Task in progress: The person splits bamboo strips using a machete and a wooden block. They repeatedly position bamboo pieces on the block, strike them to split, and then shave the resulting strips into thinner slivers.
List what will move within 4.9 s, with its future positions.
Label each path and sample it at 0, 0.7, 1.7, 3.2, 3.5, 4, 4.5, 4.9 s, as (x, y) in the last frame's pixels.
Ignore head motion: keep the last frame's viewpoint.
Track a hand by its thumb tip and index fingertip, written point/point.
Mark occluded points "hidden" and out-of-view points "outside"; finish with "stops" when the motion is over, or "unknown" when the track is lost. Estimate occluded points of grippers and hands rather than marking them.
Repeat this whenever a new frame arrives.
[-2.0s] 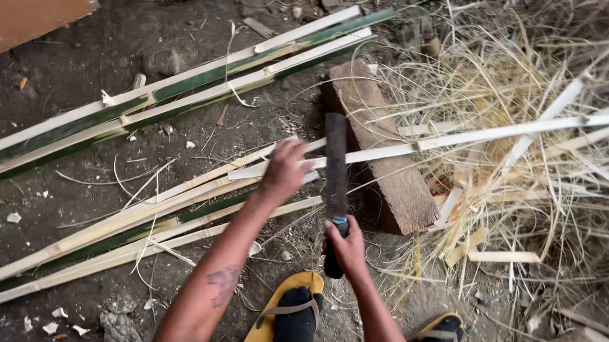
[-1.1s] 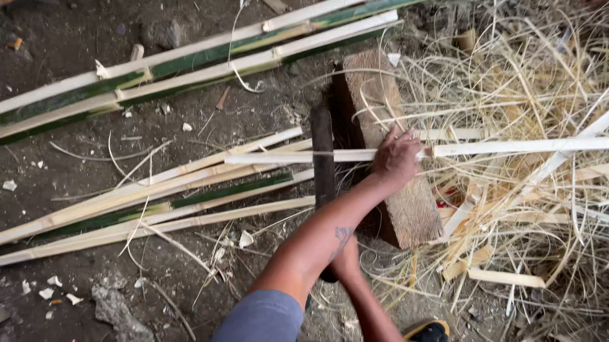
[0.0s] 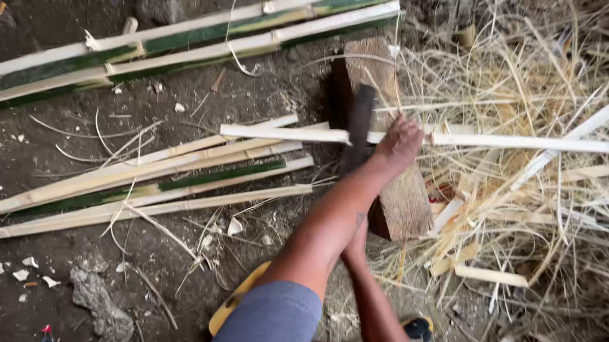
machete with black and blue handle: (356, 152) (243, 157) (374, 161) (320, 154) (231, 172) (371, 163) (358, 169) (377, 164)
long pale bamboo strip: (419, 139) (419, 131) (431, 141) (434, 132) (430, 137) (433, 144) stops
left hand: (411, 138)/(419, 139) (415, 133)/(425, 129) (422, 143)/(420, 154) (426, 140)/(428, 142) (429, 142)/(426, 146) (427, 149)/(425, 152) (426, 151)/(427, 165) (430, 145)/(432, 156)
right hand: (326, 204)/(335, 201) (246, 197)/(256, 196) (348, 209)/(358, 206) (303, 197)/(314, 196) (242, 218)/(253, 206) (337, 217)/(349, 204) (346, 231)/(351, 220) (344, 221)/(346, 220)

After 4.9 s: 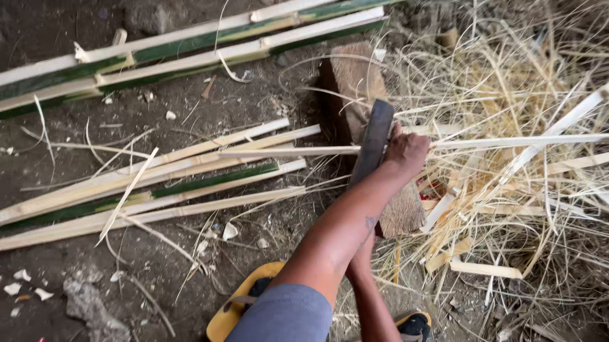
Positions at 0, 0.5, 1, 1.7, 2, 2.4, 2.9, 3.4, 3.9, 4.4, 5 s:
machete with black and blue handle: (367, 163) (297, 174) (361, 169) (359, 175) (333, 177) (288, 178) (364, 202) (387, 251) (386, 276) (344, 238) (371, 222)
long pale bamboo strip: (422, 145) (414, 149) (417, 151) (416, 153) (424, 151) (422, 146) (435, 152) (527, 152) (551, 166) (520, 180) (491, 174)
left hand: (417, 143)/(420, 154) (415, 149)/(415, 155) (412, 155)/(412, 160) (414, 150)/(410, 162) (422, 154)/(422, 161) (419, 148)/(423, 151) (284, 158)/(276, 134) (285, 180)/(279, 174) (292, 183)/(284, 180) (272, 199)/(269, 203) (263, 200)/(259, 198)
right hand: (337, 220)/(340, 219) (277, 206)/(285, 201) (336, 217)/(346, 213) (326, 225)/(334, 223) (301, 213)/(309, 212) (277, 216)/(283, 213) (342, 233)/(349, 233) (358, 292)/(371, 288) (357, 313)/(368, 317) (356, 288)/(375, 291) (361, 271)/(376, 277)

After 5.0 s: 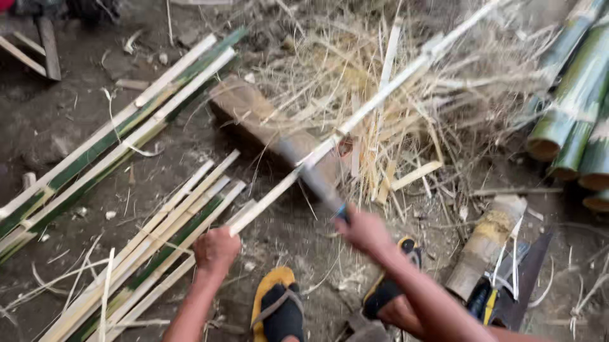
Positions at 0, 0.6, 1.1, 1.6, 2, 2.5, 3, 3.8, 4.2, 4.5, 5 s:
machete with black and blue handle: (319, 185) (316, 186) (330, 166) (349, 155) (288, 207) (291, 199) (284, 218) (334, 165) (336, 172) (307, 196) (302, 184)
long pale bamboo strip: (366, 109) (366, 111) (356, 109) (349, 121) (330, 135) (312, 142) (318, 149) (315, 153) (314, 162) (312, 160) (318, 147)
left hand: (232, 230)/(228, 231) (230, 233)/(226, 237) (208, 241)/(210, 246) (182, 256)/(179, 261) (240, 216)/(228, 219) (227, 210)/(225, 217) (210, 240)/(207, 246) (223, 232)/(211, 226) (193, 258)/(193, 257) (197, 256)/(192, 261) (255, 199)/(248, 200)
right hand: (334, 220)/(348, 220) (342, 221)/(353, 217) (341, 205)/(359, 200) (362, 182)/(379, 181) (326, 218)/(337, 204) (326, 224)/(338, 207) (322, 230)/(335, 219) (340, 211)/(354, 211) (347, 206)/(366, 198) (345, 218)/(353, 211) (329, 219)/(344, 210)

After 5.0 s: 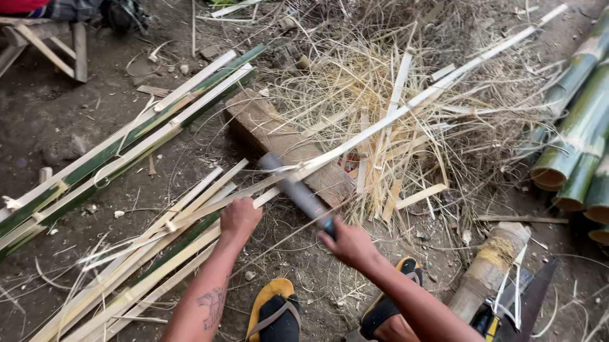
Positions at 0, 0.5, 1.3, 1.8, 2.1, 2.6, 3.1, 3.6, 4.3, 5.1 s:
machete with black and blue handle: (302, 197) (286, 223) (344, 176) (345, 166) (352, 169) (355, 165) (359, 162) (318, 193) (306, 208) (320, 199)
long pale bamboo strip: (319, 162) (314, 169) (304, 178) (289, 178) (291, 185) (284, 181) (276, 192) (288, 189) (288, 199) (276, 205)
left hand: (255, 210)/(247, 211) (205, 243)/(197, 247) (211, 239)/(208, 241) (184, 254)/(176, 259) (235, 232)/(223, 225) (185, 248)/(178, 252) (197, 251)/(187, 257) (219, 237)/(215, 243) (215, 251)/(208, 252) (221, 249)/(216, 246)
right hand: (327, 232)/(342, 224) (327, 240)/(340, 230) (350, 209)/(365, 207) (357, 204)/(373, 199) (363, 213)/(378, 206) (368, 198)/(381, 196) (365, 199)/(379, 199) (344, 228)/(354, 223) (330, 244)/(347, 239) (347, 233)/(355, 223)

